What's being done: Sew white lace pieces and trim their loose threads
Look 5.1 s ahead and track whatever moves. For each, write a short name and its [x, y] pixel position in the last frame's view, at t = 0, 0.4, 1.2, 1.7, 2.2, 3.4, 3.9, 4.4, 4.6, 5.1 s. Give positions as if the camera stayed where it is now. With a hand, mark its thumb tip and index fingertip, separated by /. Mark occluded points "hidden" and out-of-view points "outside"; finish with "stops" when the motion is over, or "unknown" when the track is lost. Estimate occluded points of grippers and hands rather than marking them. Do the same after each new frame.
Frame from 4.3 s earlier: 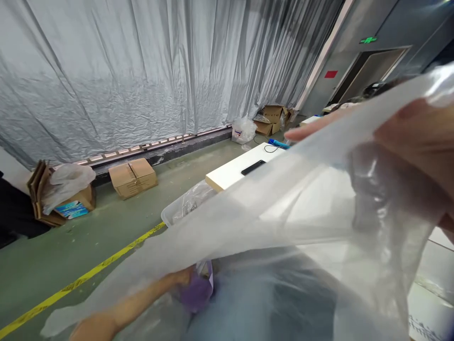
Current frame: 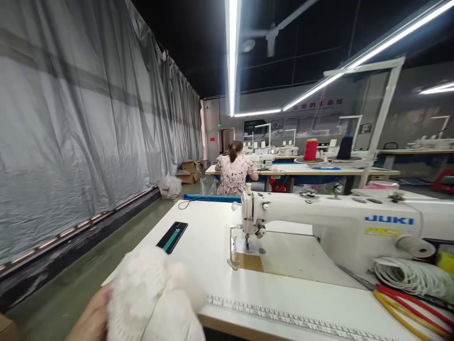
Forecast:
stack of pale pink fabric pieces: hidden [252, 291] [298, 287] [298, 319] [305, 335] hidden hidden [332, 275] [339, 277] [326, 275]

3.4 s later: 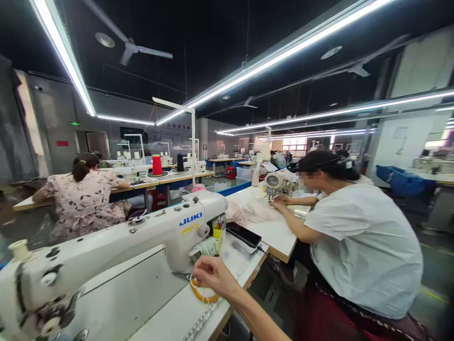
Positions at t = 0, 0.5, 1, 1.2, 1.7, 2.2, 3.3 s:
stack of pale pink fabric pieces: hidden hidden [138, 322] [139, 324] [136, 324] [134, 327] [128, 323]
right hand: [193, 270]/[195, 279] [203, 244]/[202, 249] [192, 266]/[191, 275] [151, 316]/[144, 327] [146, 304]/[145, 291] [141, 297]/[146, 270] [132, 306]/[136, 272]

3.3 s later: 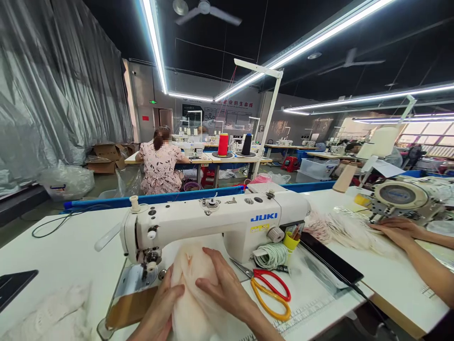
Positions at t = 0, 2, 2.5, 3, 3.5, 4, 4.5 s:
bundle of white lace pieces: [55, 316] [55, 316] outside outside outside outside outside
stack of pale pink fabric pieces: [194, 289] [200, 247] stops
right hand: [201, 282]/[203, 250] [168, 273]/[163, 267] outside/[51, 319] outside outside outside outside

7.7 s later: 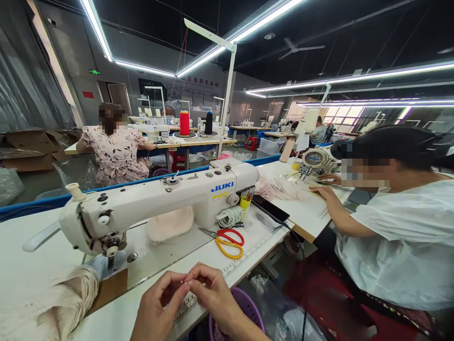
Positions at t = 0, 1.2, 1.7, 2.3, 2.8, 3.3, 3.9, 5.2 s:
bundle of white lace pieces: [53, 308] [53, 308] [53, 308] outside outside outside outside outside
left hand: [193, 282]/[192, 284] [218, 233]/[215, 224] [202, 267]/[209, 258] outside outside outside outside/[21, 272] outside/[42, 297]
right hand: [187, 279]/[187, 285] [223, 211]/[220, 214] [223, 208]/[224, 214] [75, 303]/[81, 283] [78, 280]/[93, 258] [43, 285]/[55, 286] [8, 316]/[48, 281] outside

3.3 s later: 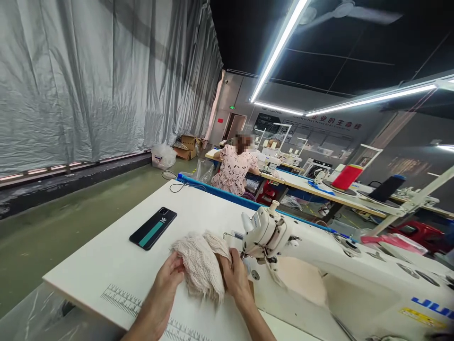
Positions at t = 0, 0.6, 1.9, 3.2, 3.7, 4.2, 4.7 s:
bundle of white lace pieces: [201, 262] [207, 283] [220, 297] [199, 270] [210, 278] [181, 270] [174, 248]
black phone with green stripe: [153, 227] [153, 227] [153, 227] [146, 219] [156, 215] stops
left hand: [183, 267]/[178, 250] [208, 264]/[225, 237] [205, 289]/[226, 261] [139, 232]/[151, 223] [195, 297]/[213, 249] [186, 265]/[201, 246] [188, 228]/[191, 221]
right hand: [224, 252]/[223, 256] [218, 259]/[219, 248] [214, 338]/[208, 298] [215, 285]/[209, 261] [214, 286]/[213, 262] [204, 250]/[195, 247] [193, 251]/[188, 237]

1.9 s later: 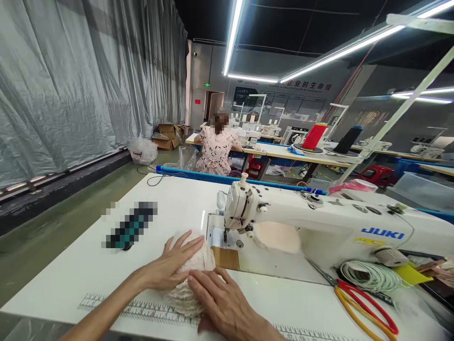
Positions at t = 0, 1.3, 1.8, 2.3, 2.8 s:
bundle of white lace pieces: [190, 277] [181, 253] [186, 259] [145, 262] [144, 246]
black phone with green stripe: [131, 225] [113, 221] [108, 215] stops
left hand: [188, 270]/[205, 240] [115, 234]/[127, 222] [180, 280]/[191, 232] [158, 255]/[177, 233] [165, 218]/[169, 210]
right hand: [197, 310]/[188, 278] [200, 263]/[189, 244] [196, 265]/[192, 245] [178, 236]/[173, 235] [167, 240]/[160, 228]

